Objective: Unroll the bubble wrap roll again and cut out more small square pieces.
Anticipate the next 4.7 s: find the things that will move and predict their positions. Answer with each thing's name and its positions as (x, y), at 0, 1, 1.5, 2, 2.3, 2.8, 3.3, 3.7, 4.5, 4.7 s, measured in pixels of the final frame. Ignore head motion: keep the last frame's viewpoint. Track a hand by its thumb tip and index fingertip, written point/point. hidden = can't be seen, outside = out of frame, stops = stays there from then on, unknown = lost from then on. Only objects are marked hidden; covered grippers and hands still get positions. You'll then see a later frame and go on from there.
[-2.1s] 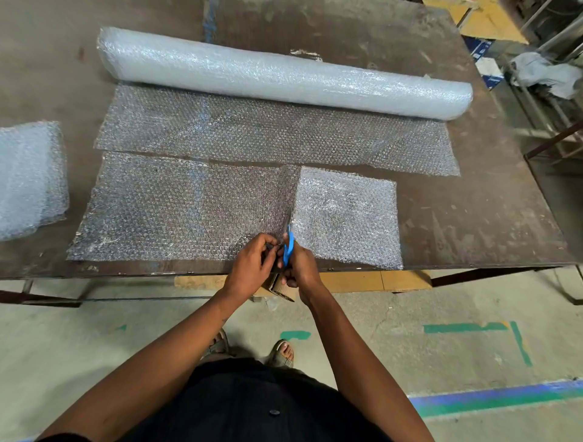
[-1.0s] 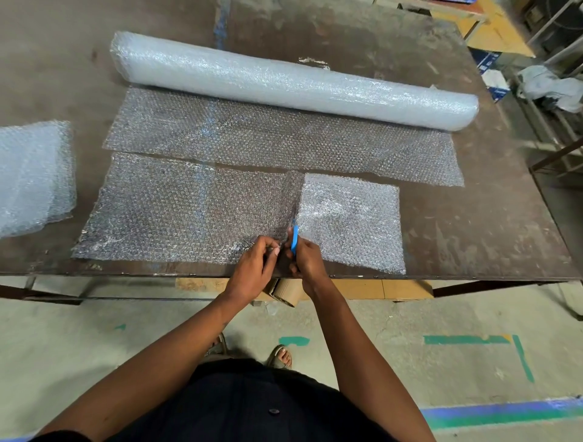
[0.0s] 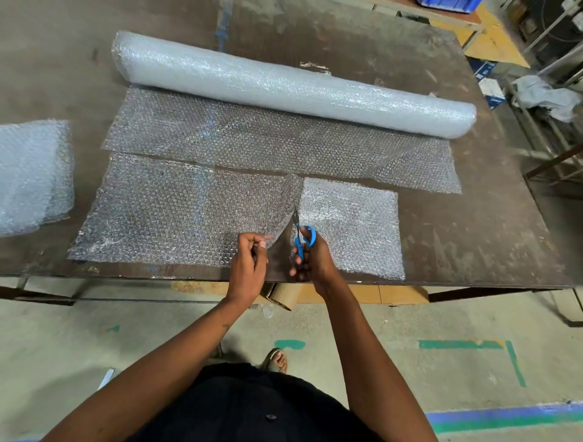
blue-handled scissors: (302, 232) (298, 216) (300, 208) (301, 201) (310, 201) (334, 221) (353, 230) (364, 235) (289, 210) (252, 223)
stack of bubble wrap squares: (352, 228) (352, 228) (352, 228) (352, 228) (352, 228) (352, 228) (368, 241) (372, 245) (295, 213) (274, 223)
single bubble wrap sheet: (189, 214) (191, 215) (192, 215) (190, 217) (190, 216) (193, 212) (172, 211) stops
left hand: (262, 244)/(260, 244) (263, 247)/(261, 247) (260, 246)/(259, 248) (262, 248)/(260, 249) (258, 248)/(257, 249) (299, 266)/(291, 246) (336, 245)/(310, 239) (338, 254)/(316, 244) (262, 223)/(238, 189) (240, 233)/(220, 200)
right hand: (302, 229)/(292, 253) (296, 217)/(288, 235) (301, 205)/(289, 227) (298, 205)/(292, 217) (308, 203)/(302, 221) (339, 237)/(346, 232) (356, 247)/(361, 244) (363, 250)/(365, 250) (285, 228)/(285, 223) (251, 241)/(254, 238)

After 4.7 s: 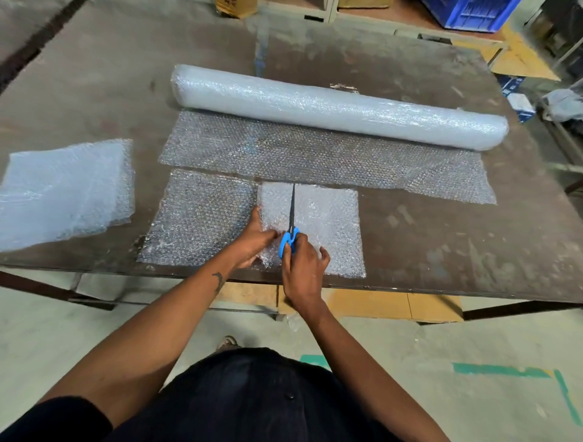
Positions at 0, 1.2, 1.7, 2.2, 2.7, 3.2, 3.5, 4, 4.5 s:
blue-handled scissors: (291, 228) (271, 233) (271, 229) (269, 228) (274, 222) (249, 266) (238, 287) (229, 304) (227, 291)
left hand: (279, 238)/(260, 208) (263, 241)/(253, 195) (263, 202)/(246, 183) (254, 223)/(256, 200) (247, 240)/(246, 217) (227, 271)/(228, 260) (227, 271)/(229, 263) (226, 268)/(224, 262) (223, 263)/(222, 260)
right hand: (291, 244)/(293, 242) (271, 250)/(280, 247) (273, 244)/(282, 240) (272, 241)/(277, 236) (277, 237)/(279, 234) (244, 266)/(240, 292) (235, 293)/(227, 317) (222, 306)/(215, 333) (221, 293)/(216, 313)

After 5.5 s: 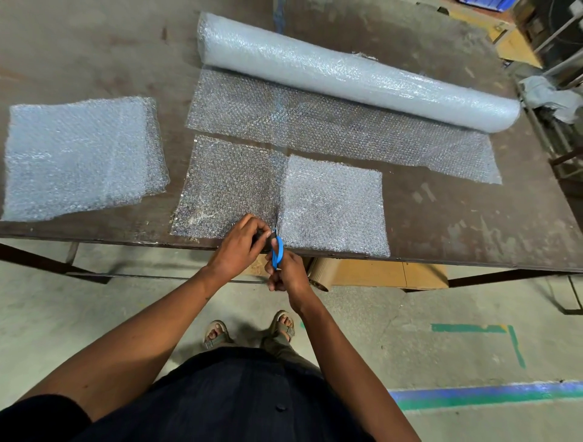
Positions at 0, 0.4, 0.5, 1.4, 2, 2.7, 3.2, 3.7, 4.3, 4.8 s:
blue-handled scissors: (277, 242) (278, 227) (277, 227) (277, 207) (276, 204) (277, 202) (275, 202) (277, 198) (277, 194) (276, 187)
left hand: (267, 233)/(265, 231) (264, 234)/(262, 231) (264, 233)/(262, 231) (259, 233)/(258, 230) (258, 227)/(256, 226) (255, 228)/(254, 225) stops
right hand: (273, 240)/(267, 262) (274, 226)/(265, 246) (272, 225)/(264, 245) (271, 203)/(264, 230) (272, 199)/(264, 226) (274, 200)/(266, 226) (274, 206)/(267, 224) (279, 193)/(269, 220) (280, 190)/(268, 214) (272, 186)/(268, 208)

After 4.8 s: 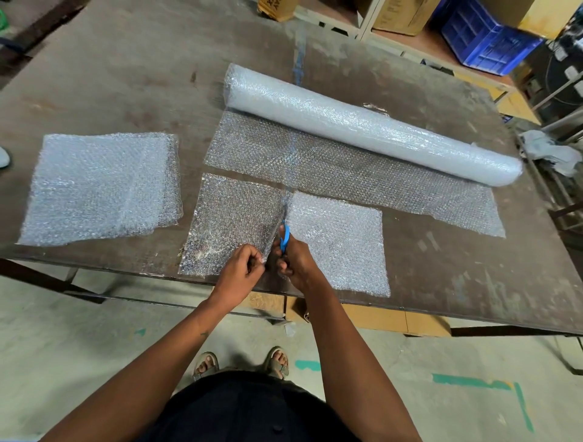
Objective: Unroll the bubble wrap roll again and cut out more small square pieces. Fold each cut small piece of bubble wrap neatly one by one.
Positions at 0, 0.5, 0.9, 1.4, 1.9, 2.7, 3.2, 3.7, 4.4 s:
blue-handled scissors: (286, 230) (286, 217) (286, 218) (288, 210) (318, 226) (400, 243) (403, 240) (405, 248) (405, 248)
stack of bubble wrap squares: (336, 243) (336, 243) (336, 243) (336, 243) (336, 243) (336, 243) (336, 243) (345, 246) (363, 257)
single bubble wrap sheet: (235, 227) (234, 226) (235, 226) (235, 226) (240, 229) (257, 229) (258, 232) (268, 244) (262, 237)
left hand: (261, 264)/(257, 262) (262, 265)/(257, 263) (262, 265)/(258, 263) (261, 266)/(258, 265) (283, 268)/(279, 256) (312, 249)/(276, 248) (313, 256)/(281, 251) (298, 259)/(299, 246) (291, 259)/(295, 246)
right hand: (281, 227)/(276, 248) (284, 212)/(277, 234) (284, 218)/(275, 237) (286, 218)/(280, 231) (321, 238)/(326, 246) (407, 255)/(415, 253) (399, 248)/(402, 243) (311, 297)/(320, 256) (355, 258)/(355, 247)

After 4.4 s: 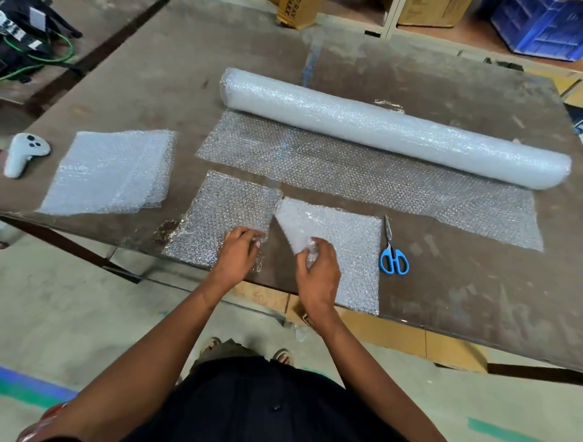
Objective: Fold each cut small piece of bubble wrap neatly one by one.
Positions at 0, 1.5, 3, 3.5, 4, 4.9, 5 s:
stack of bubble wrap squares: (332, 252) (237, 223) (237, 209) (244, 195) (228, 210) (225, 216) (222, 215)
single bubble wrap sheet: (223, 221) (185, 257) (169, 224) (175, 227) hidden hidden hidden
left hand: (256, 247)/(262, 235) (187, 196)/(183, 201) (175, 165)/(192, 181) (214, 167)/(218, 170) (182, 191)/(183, 188) (195, 195)/(191, 193) (191, 193)/(192, 189)
right hand: (308, 247)/(313, 238) (188, 245)/(179, 227) (214, 227)/(202, 212) (202, 217)/(199, 213) (196, 256)/(180, 242) (165, 245)/(177, 230) (184, 224)/(195, 210)

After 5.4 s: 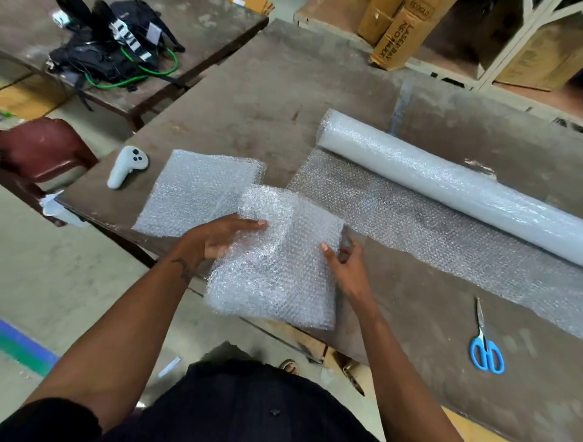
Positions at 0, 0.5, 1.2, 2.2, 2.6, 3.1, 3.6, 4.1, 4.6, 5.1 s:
stack of bubble wrap squares: (277, 257) (228, 219) (208, 198) (254, 212) (345, 286) (414, 305) (398, 300) (397, 299) (402, 299) (407, 300)
stack of bubble wrap squares: (200, 193) (200, 193) (203, 192) (250, 214) (344, 290) (417, 312) (400, 304) (400, 303) (407, 303) (413, 305)
left hand: (264, 224)/(270, 229) (213, 181)/(199, 186) (184, 179)/(160, 170) (243, 184)/(246, 192) (336, 250)/(329, 247) (393, 263)/(373, 248) (379, 257)/(369, 234) (369, 251)/(367, 239) (377, 239)/(376, 240) (388, 237)/(380, 227)
right hand: (324, 243)/(339, 240) (260, 204)/(269, 200) (232, 188)/(250, 202) (286, 224)/(294, 224) (386, 313)/(390, 310) (458, 329)/(469, 325) (437, 311)/(474, 305) (455, 298)/(466, 303) (472, 295)/(474, 298) (467, 292)/(465, 284)

